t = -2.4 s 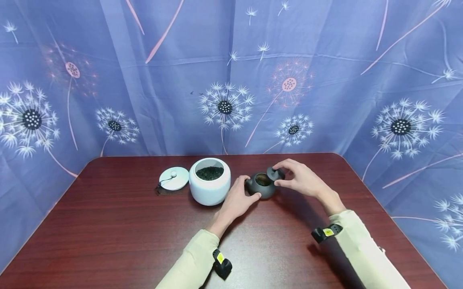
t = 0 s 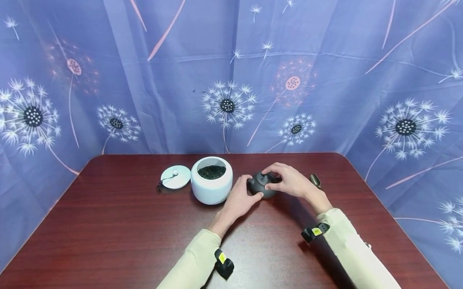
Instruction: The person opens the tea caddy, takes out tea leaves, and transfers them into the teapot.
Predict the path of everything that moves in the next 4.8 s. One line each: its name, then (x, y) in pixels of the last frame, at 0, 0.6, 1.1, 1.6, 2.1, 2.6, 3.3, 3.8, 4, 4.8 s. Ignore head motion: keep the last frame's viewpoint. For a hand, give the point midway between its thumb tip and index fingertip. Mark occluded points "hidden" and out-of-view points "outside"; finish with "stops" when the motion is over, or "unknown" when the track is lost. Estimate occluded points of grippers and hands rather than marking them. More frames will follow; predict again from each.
left hand: (259, 186) (260, 185) (259, 185) (258, 186) (258, 178) (253, 169) (234, 158) (205, 151) (199, 153) (184, 166)
right hand: (266, 181) (266, 181) (266, 181) (265, 176) (257, 173) (249, 170) (232, 172) (227, 176) stops

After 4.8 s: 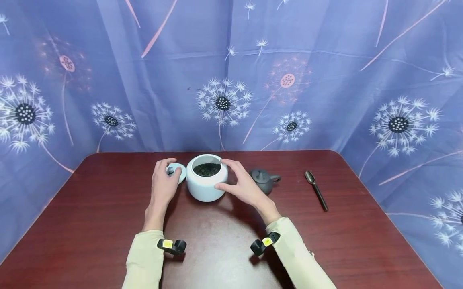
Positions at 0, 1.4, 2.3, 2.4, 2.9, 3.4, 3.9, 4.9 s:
white ceramic tea caddy lid: (173, 173) (173, 172) (181, 156) (183, 154) (198, 157) (208, 163) stops
left hand: (179, 164) (180, 172) (186, 153) (188, 152) (206, 156) (216, 164) stops

